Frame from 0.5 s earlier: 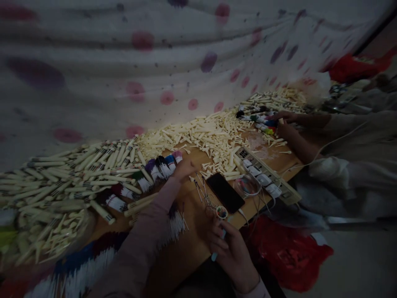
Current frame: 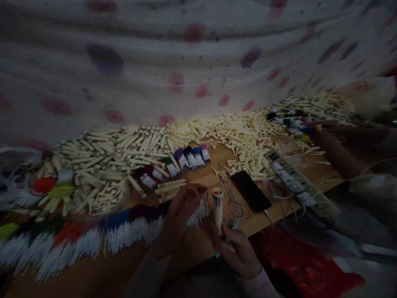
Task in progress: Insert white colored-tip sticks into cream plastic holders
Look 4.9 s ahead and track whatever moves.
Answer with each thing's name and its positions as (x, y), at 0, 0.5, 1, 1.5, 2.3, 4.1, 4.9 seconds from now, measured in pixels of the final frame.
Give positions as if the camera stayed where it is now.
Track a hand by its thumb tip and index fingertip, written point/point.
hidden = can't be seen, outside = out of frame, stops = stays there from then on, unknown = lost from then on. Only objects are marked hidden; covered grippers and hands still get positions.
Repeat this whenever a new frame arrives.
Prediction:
cream slotted plastic holder: (218, 207) (189, 220) (196, 206) (197, 205) (198, 204) (183, 226) (170, 218)
white stick with colored tip: (203, 199) (159, 241) (171, 224) (179, 212) (176, 214) (155, 221) (147, 210)
small metal tool with teal handle: (231, 231) (209, 225) (191, 220) hidden hidden (192, 225) (190, 229)
left hand: (198, 196)/(199, 198) (164, 218)/(168, 222) (146, 204)/(145, 209) (170, 229)/(174, 224) (174, 226)/(177, 226) (147, 226)/(145, 222) (144, 208)/(138, 208)
right hand: (221, 225)/(217, 225) (163, 232)/(169, 233) (168, 215)/(179, 222) unknown

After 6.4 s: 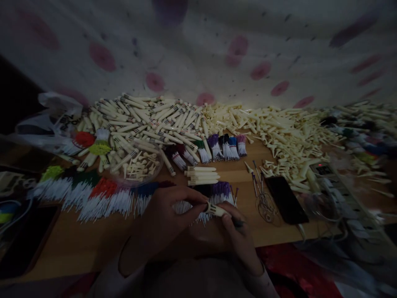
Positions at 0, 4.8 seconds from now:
small metal tool with teal handle: (238, 223) (236, 214)
right hand: (222, 213)/(213, 208) (223, 197)/(218, 216)

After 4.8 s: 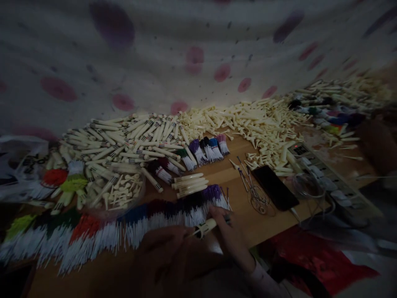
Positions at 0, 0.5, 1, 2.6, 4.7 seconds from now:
cream slotted plastic holder: (207, 227) (208, 221) (207, 214) (211, 218) (197, 218)
white stick with colored tip: hidden (186, 228) (183, 216) (186, 218) hidden
small metal tool with teal handle: (226, 219) (234, 220) (235, 219) (241, 219) (236, 225)
right hand: (210, 204)/(210, 224) (218, 202)/(220, 223) (220, 201)/(225, 221) (225, 204)/(225, 218) (235, 226)/(227, 213)

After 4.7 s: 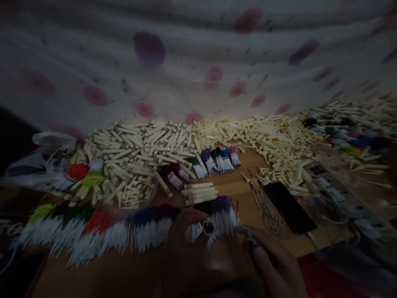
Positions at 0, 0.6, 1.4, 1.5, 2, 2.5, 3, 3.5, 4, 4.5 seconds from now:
cream slotted plastic holder: (208, 227) (212, 234) (214, 234) (213, 232) (213, 235) (217, 238) (219, 238) (212, 237) (213, 235) (217, 239)
small metal tool with teal handle: (249, 239) (227, 242) (229, 241) (231, 241) (231, 246) (234, 246) (235, 247) (227, 246) (232, 238) (233, 239)
left hand: (207, 224)/(205, 220) (206, 229)/(206, 226) (212, 236)/(216, 228) (211, 235)/(214, 228) (212, 236)/(216, 228) (211, 237)/(219, 227) (210, 238)/(219, 227) (207, 235)/(208, 232) (204, 233)/(215, 223) (204, 238)/(218, 226)
right hand: (248, 240)/(239, 225) (229, 247)/(220, 240) (239, 248)/(227, 238) (240, 247)/(228, 240) (239, 249)/(227, 242) (248, 256)/(233, 249) (248, 254)/(235, 246) (236, 253)/(227, 245) (245, 249)/(234, 237) (246, 248)/(234, 243)

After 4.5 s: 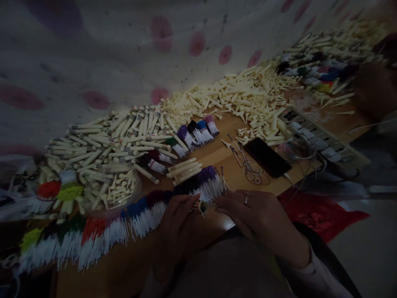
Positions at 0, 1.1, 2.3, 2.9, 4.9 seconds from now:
cream slotted plastic holder: (201, 207) (199, 208) (197, 209) (197, 207) (200, 193)
small metal tool with teal handle: (212, 203) (209, 211) (208, 213) (208, 209) hidden
left hand: (190, 209)/(200, 195) (196, 207)/(194, 204) (199, 207)/(194, 207) (200, 205)/(193, 203) unknown
right hand: (221, 208)/(215, 206) (217, 213)/(209, 216) (217, 215)/(210, 219) (216, 213)/(210, 214) (196, 173)/(199, 189)

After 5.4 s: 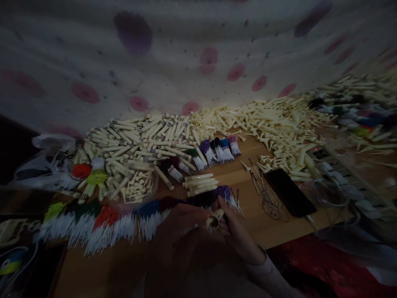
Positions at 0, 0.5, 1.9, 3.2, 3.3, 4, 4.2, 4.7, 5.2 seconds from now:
cream slotted plastic holder: (218, 216) (216, 218) (198, 211) (191, 208) (192, 207) (183, 218) (189, 213) (189, 211) (181, 214)
small metal tool with teal handle: hidden hidden (215, 229) (211, 230) (211, 230) (205, 238) (212, 235) (212, 238) (207, 234)
cream plastic cap insert: (212, 223) (210, 223) (192, 193) (185, 192) (186, 191) (177, 208) (181, 196) (184, 197) (175, 204)
left hand: (202, 223)/(210, 216) (202, 227)/(210, 220) (185, 193)/(204, 208) (187, 199)/(199, 208) (186, 198)/(198, 209) (177, 194)/(189, 206) (169, 189)/(192, 200) (182, 206)/(197, 214) (170, 189)/(183, 215)
right hand: (217, 196)/(216, 211) (219, 199)/(215, 215) (201, 220)/(194, 204) unknown

